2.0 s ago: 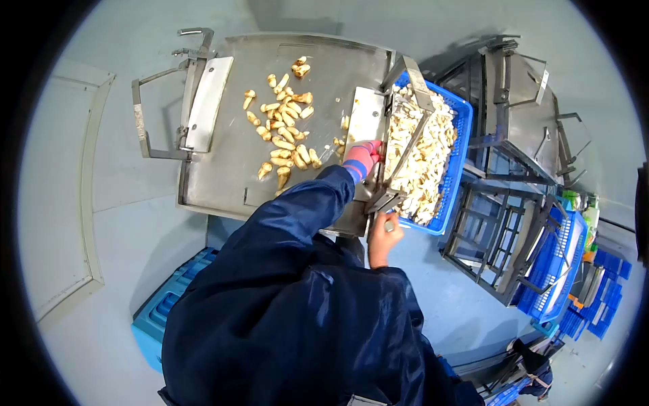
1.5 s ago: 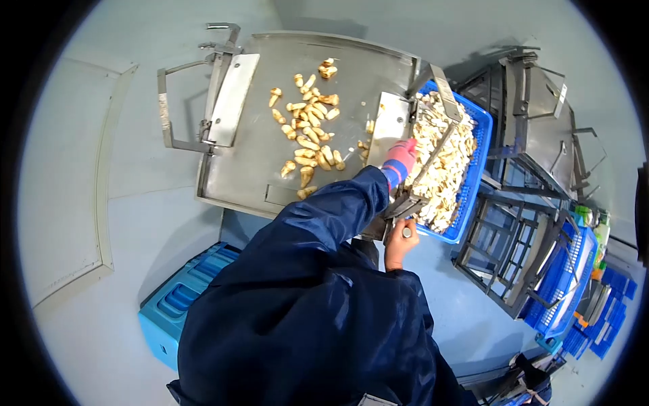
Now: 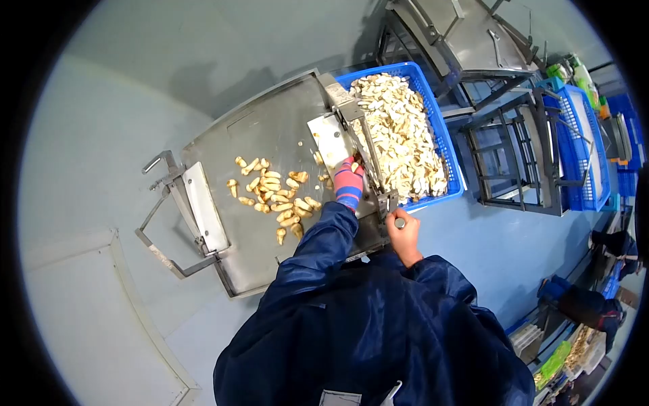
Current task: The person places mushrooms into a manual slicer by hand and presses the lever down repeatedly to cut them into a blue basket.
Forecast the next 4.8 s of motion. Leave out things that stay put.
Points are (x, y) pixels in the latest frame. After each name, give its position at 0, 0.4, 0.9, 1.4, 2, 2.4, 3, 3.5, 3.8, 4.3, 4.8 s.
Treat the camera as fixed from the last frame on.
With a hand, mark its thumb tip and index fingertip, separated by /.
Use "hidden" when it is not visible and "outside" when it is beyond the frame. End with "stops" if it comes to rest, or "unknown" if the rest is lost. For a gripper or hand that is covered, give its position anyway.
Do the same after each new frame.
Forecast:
brown-capped mushroom: (355, 165) (351, 161) (354, 165) (356, 165) (351, 150) hidden hidden hidden hidden hidden hidden
brown-capped mushroom: (299, 177) (299, 177) (299, 177) (299, 177) (299, 177) (299, 177) (299, 177) (299, 177) (299, 177) (299, 177) (322, 173)
left hand: (360, 167)/(352, 160) (357, 162)/(352, 152) (360, 167)/(355, 159) (361, 169)/(356, 159) (358, 151)/(356, 143) (352, 170)/(348, 155) (356, 176)/(354, 163) (357, 175)/(355, 170) (359, 175)/(359, 169) (360, 171)/(359, 167) (310, 169)/(308, 166)

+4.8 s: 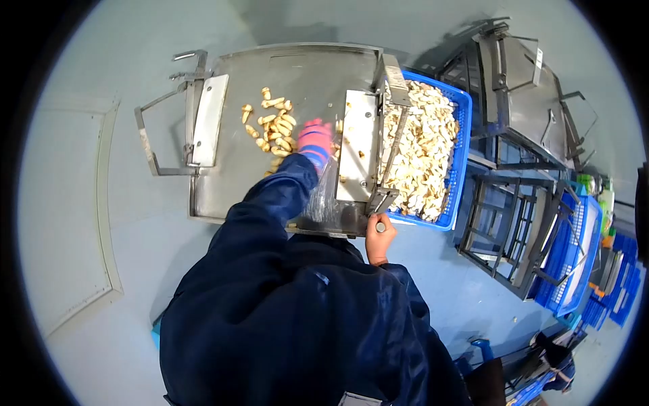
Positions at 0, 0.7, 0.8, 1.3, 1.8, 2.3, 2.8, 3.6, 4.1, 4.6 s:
brown-capped mushroom: (337, 141) (372, 154) (373, 158) (374, 158) (376, 158) (375, 156) hidden hidden hidden hidden
brown-capped mushroom: (302, 136) (302, 136) (302, 136) (302, 136) (302, 136) (302, 136) (330, 142) (374, 154) (376, 155) hidden
left hand: (328, 132)/(327, 128) (370, 161)/(368, 156) (370, 160)/(368, 156) (372, 160)/(371, 157) (369, 159)/(371, 156) (373, 156)/(374, 152) (303, 132)/(304, 130) (372, 153)/(371, 150) (373, 151)/(374, 147) (378, 131)/(379, 125)

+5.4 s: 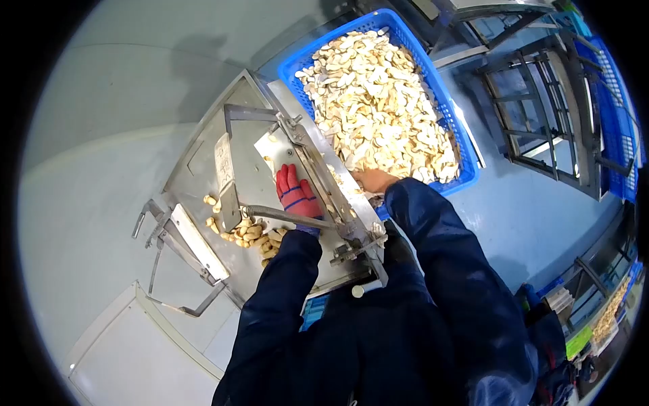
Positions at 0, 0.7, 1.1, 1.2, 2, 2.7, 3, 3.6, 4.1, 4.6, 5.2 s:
metal slicer lever with handle: (361, 249) (361, 249) (361, 249) (361, 249) (358, 243) (358, 240) (359, 239) (363, 234) (360, 238) (353, 247) (360, 238)
brown-capped mushroom: hidden hidden hidden hidden (287, 212) (322, 194) (323, 193) (325, 189) hidden hidden hidden
brown-capped mushroom: hidden hidden hidden hidden (269, 213) (269, 213) (269, 213) (269, 213) (269, 200) (321, 197) (325, 189)
left hand: (302, 181)/(293, 166) (305, 182)/(293, 168) (289, 235)/(267, 225) (269, 266)/(243, 272) (298, 217)/(285, 208) (321, 198)/(316, 188) (320, 194)/(314, 181) (320, 191)/(316, 182) (276, 204)/(274, 198) (319, 194)/(314, 183) (324, 187)/(318, 173)
right hand: (360, 184)/(349, 176) (409, 162)/(401, 145) (415, 224)/(412, 217) (403, 262)/(396, 255) (353, 285)/(355, 281) (350, 271)/(358, 276) (352, 268)/(361, 273) (356, 266)/(364, 272) (354, 269)/(362, 275) (344, 276)/(353, 282) (353, 266)/(361, 271)

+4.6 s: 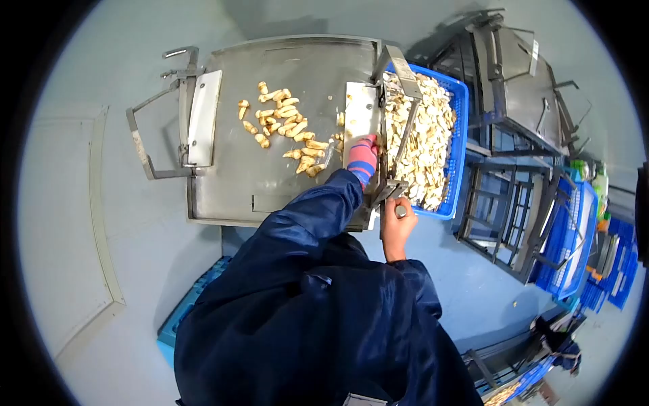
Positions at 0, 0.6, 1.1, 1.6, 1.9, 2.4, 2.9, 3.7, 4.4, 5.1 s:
brown-capped mushroom: (316, 145) (316, 145) (316, 145) (316, 145) (316, 145) (379, 147) (377, 147) hidden hidden hidden
brown-capped mushroom: (315, 170) (315, 170) (315, 170) (315, 170) (315, 170) (315, 170) (315, 170) (315, 170) (367, 140) (376, 142)
left hand: (373, 146)/(374, 137) (373, 146)/(376, 134) (377, 148)/(378, 137) (380, 141)/(383, 134) (354, 139)/(358, 133) (375, 144)/(372, 138) (372, 153)/(375, 140) (377, 148)/(382, 139) (372, 147)/(363, 133) (371, 147)/(374, 136)

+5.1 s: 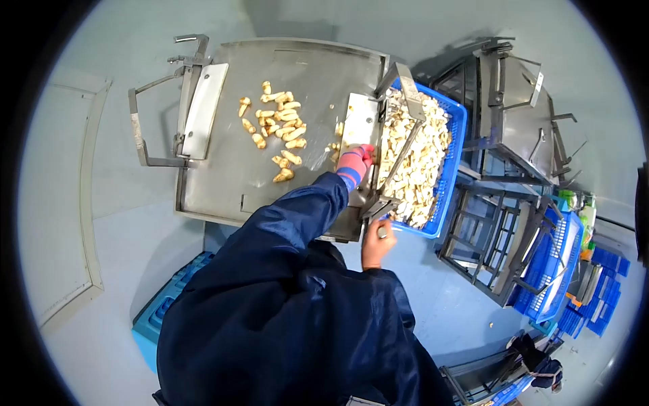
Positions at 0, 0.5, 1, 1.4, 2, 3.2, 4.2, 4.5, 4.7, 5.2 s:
brown-capped mushroom: (284, 176) (284, 176) (284, 176) (284, 176) (329, 184) (389, 161) (385, 164) hidden hidden hidden
brown-capped mushroom: (292, 157) (292, 157) (292, 157) (292, 157) (292, 157) (292, 157) (292, 157) (292, 157) (292, 157) (365, 148)
left hand: (367, 160)/(371, 150) (369, 161)/(372, 149) (370, 160)/(371, 150) (339, 171)/(341, 151) (323, 186)/(325, 174) (367, 162)/(373, 150) (368, 162)/(372, 152) (375, 156)/(375, 152) (377, 159)/(376, 150) (365, 152)/(366, 141)

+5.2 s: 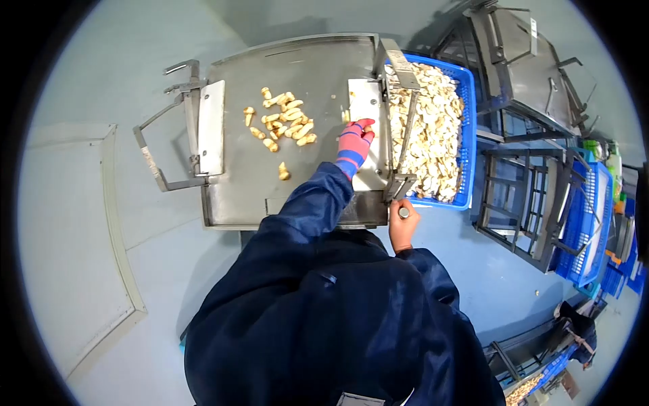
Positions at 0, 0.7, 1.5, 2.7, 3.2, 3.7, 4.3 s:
brown-capped mushroom: (367, 130) (384, 138) (385, 134) hidden hidden hidden hidden
brown-capped mushroom: (284, 172) (284, 172) (284, 172) (375, 142) (381, 139) (381, 137) hidden
left hand: (373, 134)/(373, 123) (383, 146)/(383, 130) (383, 139)/(380, 126) (380, 146)/(380, 141) (379, 144)/(383, 138) (380, 142)/(384, 138) (394, 134)/(395, 124)

